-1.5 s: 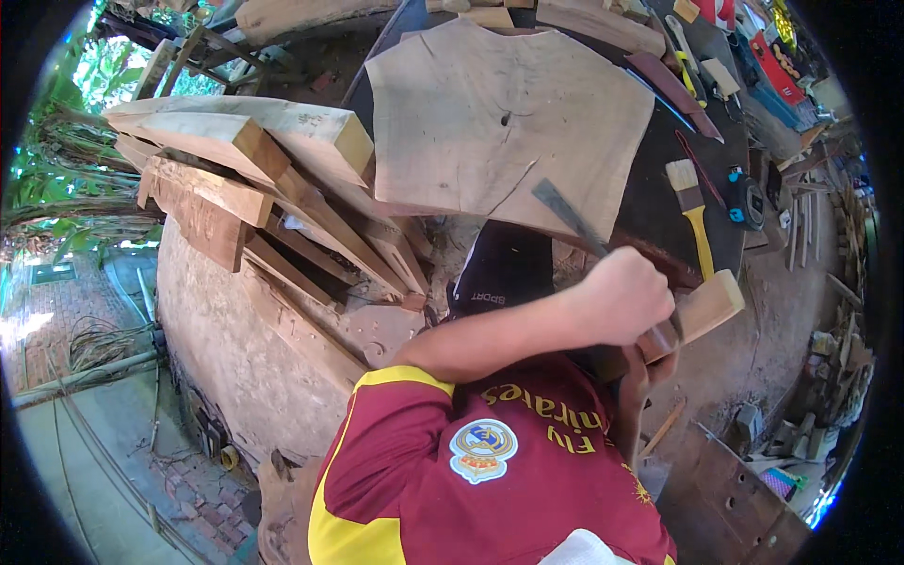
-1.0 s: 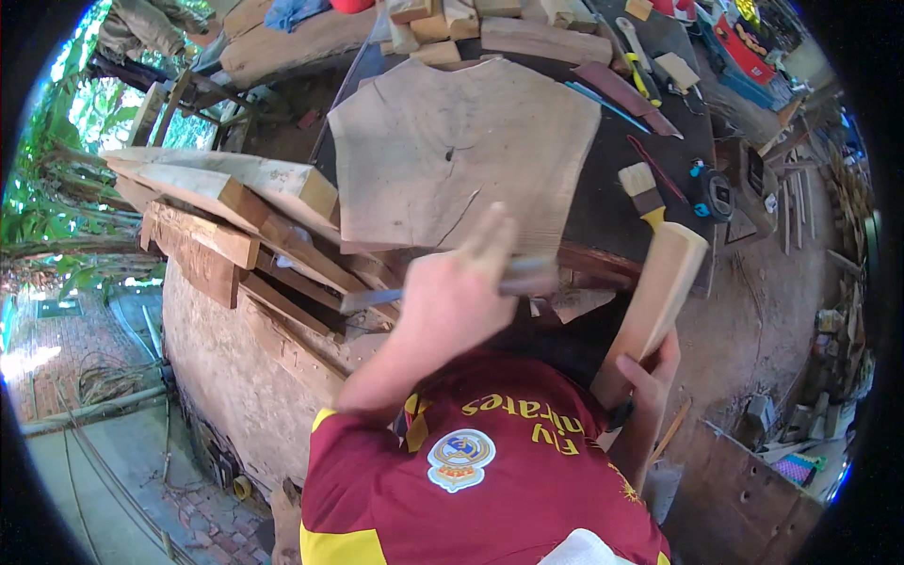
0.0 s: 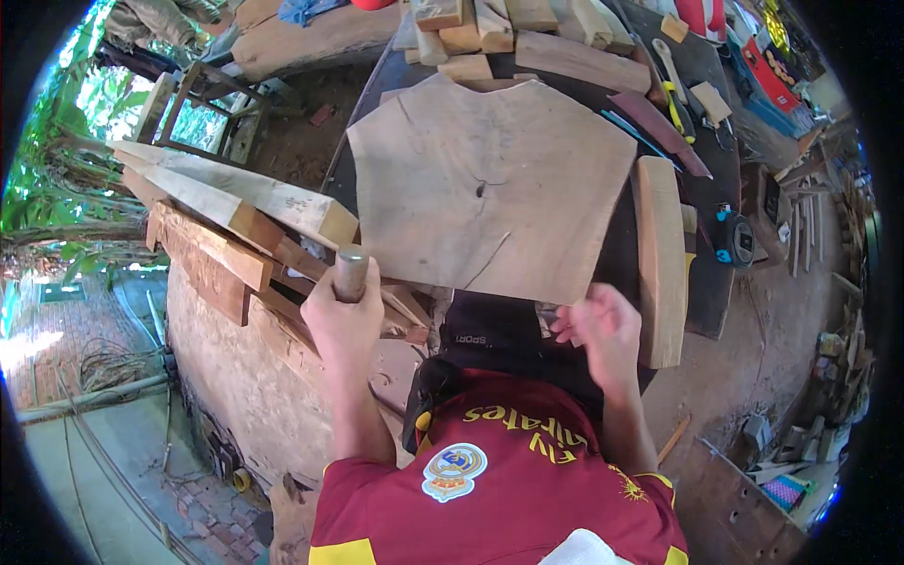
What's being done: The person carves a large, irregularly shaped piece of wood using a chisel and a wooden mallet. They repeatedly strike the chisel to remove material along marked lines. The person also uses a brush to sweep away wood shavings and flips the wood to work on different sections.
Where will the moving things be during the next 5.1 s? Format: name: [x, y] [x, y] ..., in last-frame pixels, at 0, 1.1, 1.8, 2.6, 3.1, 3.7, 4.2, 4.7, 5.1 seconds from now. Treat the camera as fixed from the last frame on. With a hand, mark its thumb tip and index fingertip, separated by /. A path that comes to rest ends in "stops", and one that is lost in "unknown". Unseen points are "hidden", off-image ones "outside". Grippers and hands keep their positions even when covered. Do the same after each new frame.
wooden-handled chisel: [349, 278] [349, 373] [341, 459] [376, 393] [417, 373] [426, 371] [388, 345] [387, 320] [361, 346]
irregular pale wood slab with knot hole: [487, 191] [507, 215] [350, 396] [361, 380] [390, 341] [387, 342] [398, 341] [391, 344] [369, 354]
left hand: [370, 262]/[354, 276] [377, 371]/[371, 352] [341, 445]/[343, 436] [375, 395]/[375, 397] [417, 372]/[409, 370] [429, 360]/[420, 361] [392, 332]/[393, 342] [398, 321]/[390, 326] [368, 347]/[365, 352]
right hand: [578, 299]/[576, 292] [659, 340]/[676, 278] [385, 402]/[380, 381] [442, 302]/[443, 295] [439, 305]/[446, 294] [398, 345]/[413, 331] [412, 346]/[419, 323] [417, 358]/[419, 330] [409, 343]/[408, 318]

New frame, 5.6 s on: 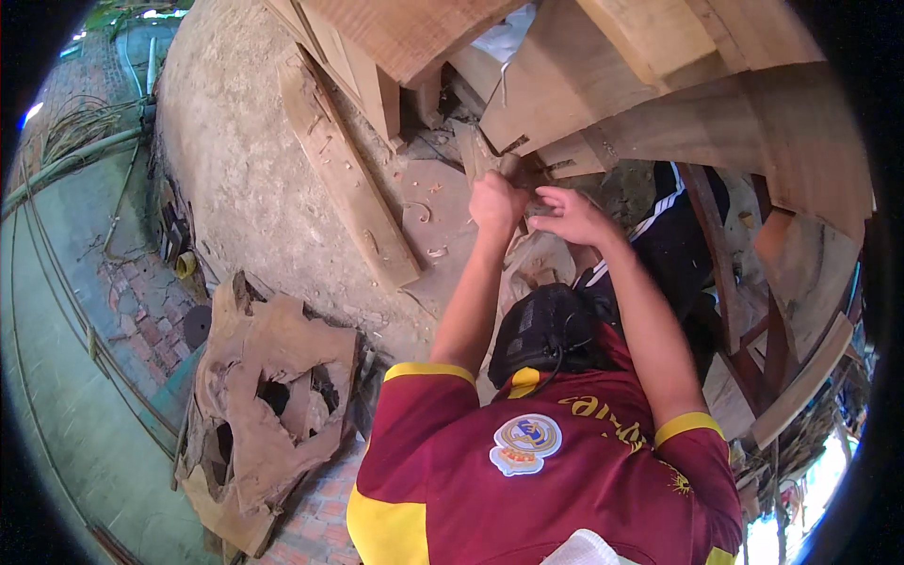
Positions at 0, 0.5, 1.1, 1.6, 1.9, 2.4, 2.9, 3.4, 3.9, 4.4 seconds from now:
wooden-handled chisel: [504, 181] [485, 195] [458, 160] [477, 158] [501, 197] [683, 394] [707, 432] [632, 297] [638, 278] [640, 268]
irregular pale wood slab with knot hole: [487, 177] [499, 191] [491, 198] [481, 163] [494, 166] stops
yellow-handled paintbrush: hidden hidden hidden hidden hidden hidden [807, 402] [807, 402] [811, 438] hidden
left hand: [516, 192]/[498, 191] [504, 185]/[497, 198] [469, 165]/[458, 165] [489, 158]/[478, 157] [527, 193]/[516, 192] [685, 429]/[721, 418] [688, 469]/[716, 461] [637, 313]/[629, 283] [639, 302]/[615, 295] [651, 299]/[624, 296]
right hand: [531, 225]/[538, 189] [533, 236]/[538, 220] [536, 248]/[531, 236] [522, 235]/[527, 220] [531, 229]/[535, 204] [677, 381]/[678, 318] [687, 438]/[700, 413] [761, 413]/[759, 415] [795, 459]/[797, 455] [832, 432]/[842, 425]

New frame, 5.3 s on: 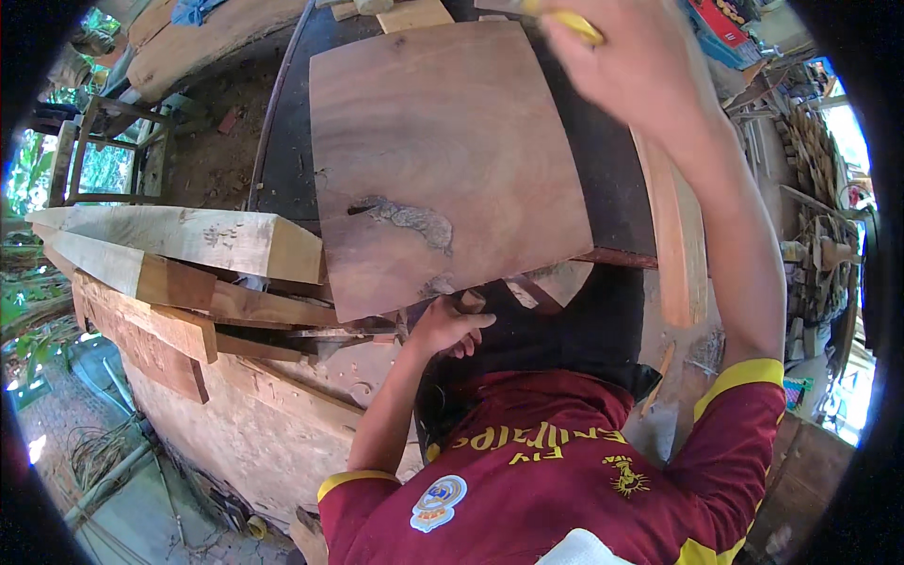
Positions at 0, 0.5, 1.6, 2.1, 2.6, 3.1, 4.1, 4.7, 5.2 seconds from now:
wooden-handled chisel: [460, 307] [460, 307] [356, 366] [370, 350] [476, 351] [387, 359] [307, 323] [428, 438] [626, 364]
yellow-handled paintbrush: [558, 17] [409, 136] [734, 222] [707, 218] [699, 206] stops
square reddish-brown wooden board: [441, 164] [441, 164] [441, 164] [441, 164] [441, 164] [441, 164] [454, 168] [476, 151] [476, 151]
left hand: [493, 318]/[478, 330] [493, 317]/[477, 316] [371, 361]/[370, 359] [402, 331]/[391, 341] [499, 351]/[489, 322] [413, 318]/[400, 309] [335, 287]/[324, 286] [454, 362]/[452, 368] [654, 358]/[652, 276]
right hand: [534, 57]/[536, 47] [395, 132]/[397, 124] [731, 242]/[727, 215] [688, 258]/[707, 223] [678, 252]/[706, 214] [689, 289]/[707, 264] [550, 293]/[570, 260] [551, 354]/[582, 305] [614, 393]/[614, 369]

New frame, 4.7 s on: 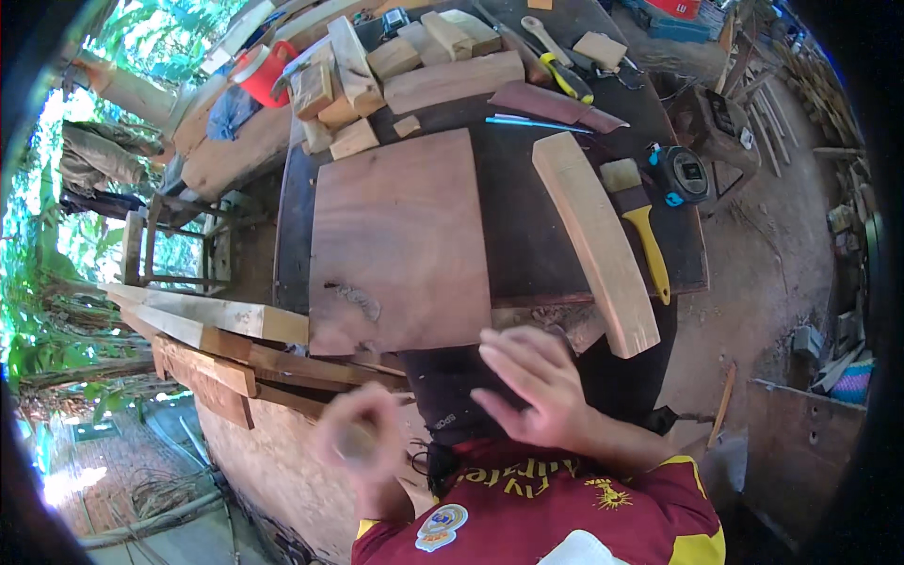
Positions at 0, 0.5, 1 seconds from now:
wooden-handled chisel: [359, 445] [559, 401] [748, 335]
left hand: [384, 396]/[376, 398] [494, 391]/[450, 320] [396, 262]/[301, 191]
right hand: [485, 393]/[486, 349] [541, 428]/[543, 406] [776, 321]/[758, 325]

